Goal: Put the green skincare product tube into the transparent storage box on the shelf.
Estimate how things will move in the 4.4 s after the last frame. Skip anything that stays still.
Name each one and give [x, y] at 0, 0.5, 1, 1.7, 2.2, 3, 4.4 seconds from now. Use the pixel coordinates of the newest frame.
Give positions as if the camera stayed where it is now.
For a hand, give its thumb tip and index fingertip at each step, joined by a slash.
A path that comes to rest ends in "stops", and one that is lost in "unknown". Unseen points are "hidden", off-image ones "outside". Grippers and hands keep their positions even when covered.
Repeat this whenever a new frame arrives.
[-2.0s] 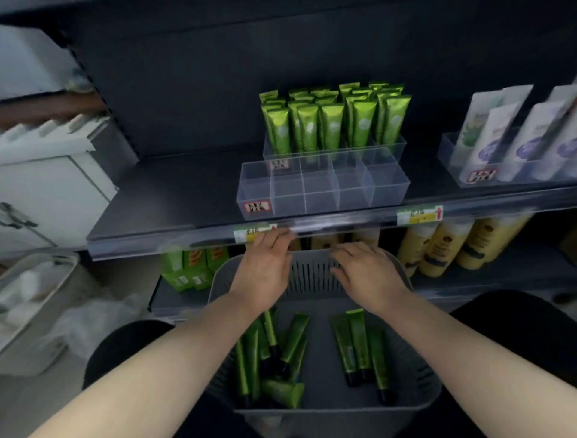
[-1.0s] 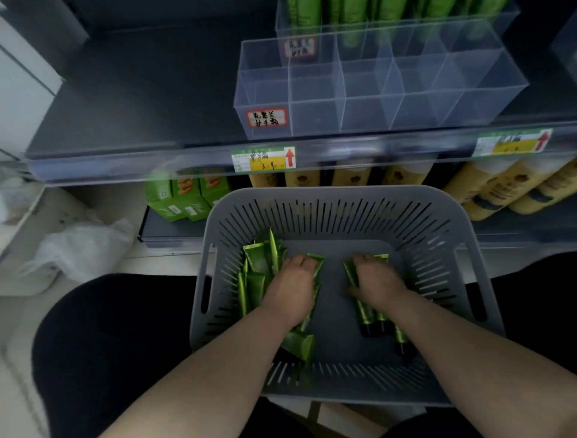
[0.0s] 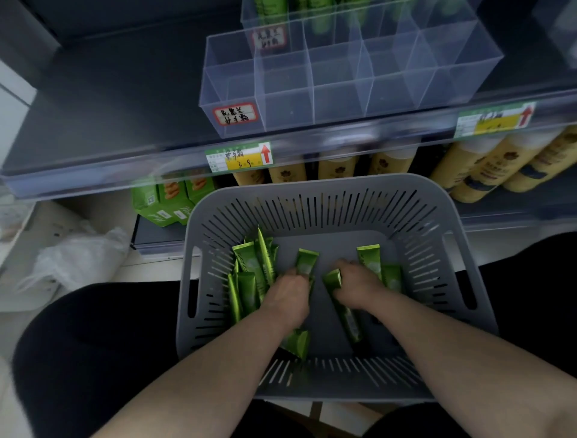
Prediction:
green skincare tube: [344, 312] [349, 318] [340, 315] [365, 250] [541, 26] outside outside
green skincare tube: [305, 268] [305, 267] [314, 267] [321, 249] [419, 1] outside outside
left hand: [293, 292]/[301, 280] [296, 292]/[301, 280] [298, 278]/[302, 259] [329, 237]/[325, 232] outside outside [348, 15]/outside
right hand: [338, 291]/[333, 270] [340, 289]/[335, 266] [340, 290]/[344, 270] [365, 227]/[359, 215] outside outside [402, 105]/[379, 80]

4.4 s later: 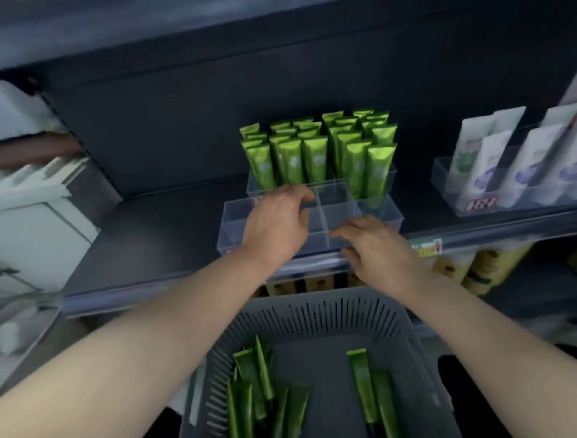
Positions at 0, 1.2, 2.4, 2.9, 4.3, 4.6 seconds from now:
green skincare tube: [363, 388] [346, 391] [333, 304] [368, 231] [338, 184] [341, 187]
green skincare tube: [264, 370] [265, 358] [293, 295] [316, 160] [323, 175] [323, 175]
left hand: [304, 206]/[312, 191] [259, 385]/[250, 352] [279, 271]/[284, 263] [297, 133]/[298, 125] [285, 189]/[295, 175] [287, 210]/[300, 191]
right hand: [346, 247]/[330, 232] [343, 382]/[340, 366] [326, 272]/[320, 268] [374, 199]/[368, 191] [345, 159]/[330, 148] [347, 155]/[333, 141]

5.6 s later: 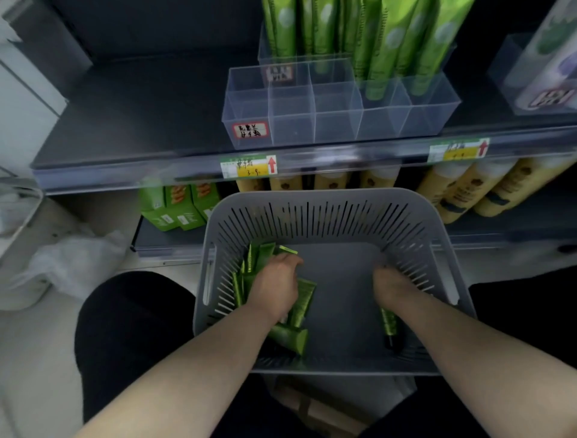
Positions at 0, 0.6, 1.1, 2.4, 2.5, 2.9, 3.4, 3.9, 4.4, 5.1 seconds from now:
green skincare tube: [389, 318] [376, 315] [349, 296] [404, 91] [412, 91] [415, 91] outside [338, 35] [314, 54] [320, 40]
green skincare tube: [288, 337] [288, 337] [297, 342] outside outside [331, 27] [321, 8] [321, 8] [321, 8] hidden
left hand: [287, 273]/[302, 259] [280, 291]/[298, 276] [295, 332]/[305, 329] outside outside outside [289, 9]/outside [278, 49]/[296, 35] [280, 76]/[301, 57] [263, 74]/[280, 51]
right hand: [374, 276]/[370, 269] [373, 283]/[370, 269] [337, 280]/[340, 279] [412, 57]/[406, 38] [413, 62]/[408, 42] [416, 62]/[407, 45] outside outside outside [333, 1]/[335, 16]

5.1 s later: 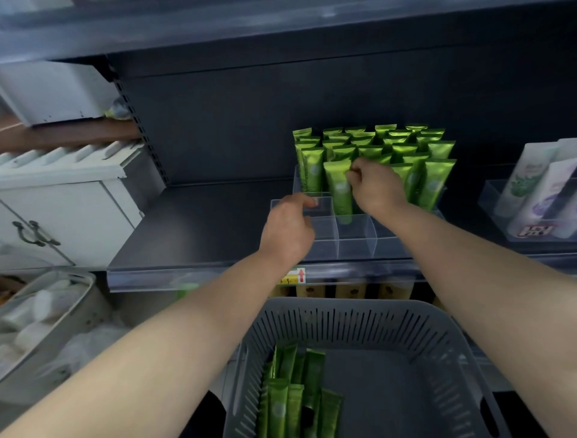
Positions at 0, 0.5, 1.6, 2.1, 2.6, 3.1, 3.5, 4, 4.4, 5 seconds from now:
green skincare tube: [329, 415] [329, 415] [329, 415] [332, 430] [346, 421] [378, 393] [375, 396] [374, 355] [385, 247] [366, 268]
green skincare tube: [312, 379] [312, 379] [312, 379] [312, 379] [315, 365] [333, 374] [350, 386] [344, 357] [326, 204] [310, 189]
left hand: [300, 215]/[313, 199] [300, 217]/[312, 200] [296, 376]/[307, 356] [294, 377]/[302, 355] [306, 385]/[315, 377] [326, 394]/[331, 375] [351, 388]/[345, 385] [346, 333]/[335, 349] [315, 180]/[316, 172] [306, 167]/[306, 159]
right hand: [350, 170]/[351, 176] [355, 173]/[361, 169] [364, 395]/[349, 380] [342, 413]/[328, 381] [362, 395]/[367, 397] [392, 363]/[379, 355] [381, 369]/[374, 362] [386, 326]/[375, 322] [405, 209]/[388, 201] [376, 231]/[364, 229]

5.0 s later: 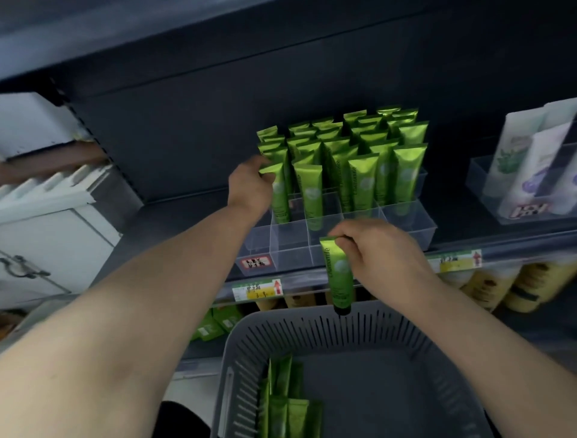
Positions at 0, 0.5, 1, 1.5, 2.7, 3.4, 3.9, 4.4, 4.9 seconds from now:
green skincare tube: [339, 275] [297, 223] [280, 194] [282, 204] stops
green skincare tube: [298, 418] [298, 418] [298, 418] [298, 418] [298, 418] outside [355, 416] [343, 402] [319, 267]
green skincare tube: [279, 417] [279, 417] [279, 417] [279, 417] [279, 417] [279, 417] outside [302, 412] [239, 247]
left hand: [269, 170]/[269, 161] [240, 179]/[254, 168] [224, 210]/[250, 206] [233, 219]/[257, 214] [266, 385]/[275, 361] [266, 399]/[281, 385] [280, 409]/[289, 402] [296, 365]/[301, 365] [202, 208]/[217, 210]
right hand: [340, 236]/[329, 234] [300, 178]/[290, 175] [286, 162]/[275, 159] [282, 169]/[274, 161] [318, 407]/[300, 390] [320, 411]/[325, 418] [349, 369]/[348, 376] [335, 353]/[335, 356] [325, 208]/[321, 212]

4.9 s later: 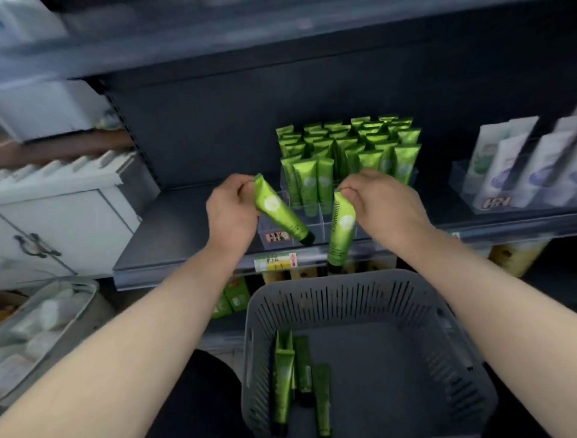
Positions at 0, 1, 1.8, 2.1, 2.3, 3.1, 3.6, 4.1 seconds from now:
green skincare tube: [341, 230] [290, 169] [273, 191] stops
green skincare tube: [281, 211] [272, 180] [268, 165] stops
green skincare tube: [323, 397] [323, 397] [323, 397] [323, 397] [323, 397] [322, 398] [334, 393] [348, 361]
green skincare tube: [283, 388] [283, 388] [283, 388] [283, 388] [283, 388] [283, 388] [281, 374] [280, 360]
left hand: [250, 183]/[261, 184] [258, 158]/[260, 148] [247, 178]/[250, 170] [267, 205]/[273, 195] [287, 240]/[292, 230] [293, 340]/[298, 329] [306, 341]/[311, 336] [308, 359]/[307, 344]
right hand: [348, 184]/[342, 190] [292, 131]/[289, 139] [278, 162]/[268, 160] [301, 196]/[295, 193] [326, 245]/[318, 240] [326, 380]/[316, 368] [357, 374]/[342, 362] [358, 346]/[360, 344]

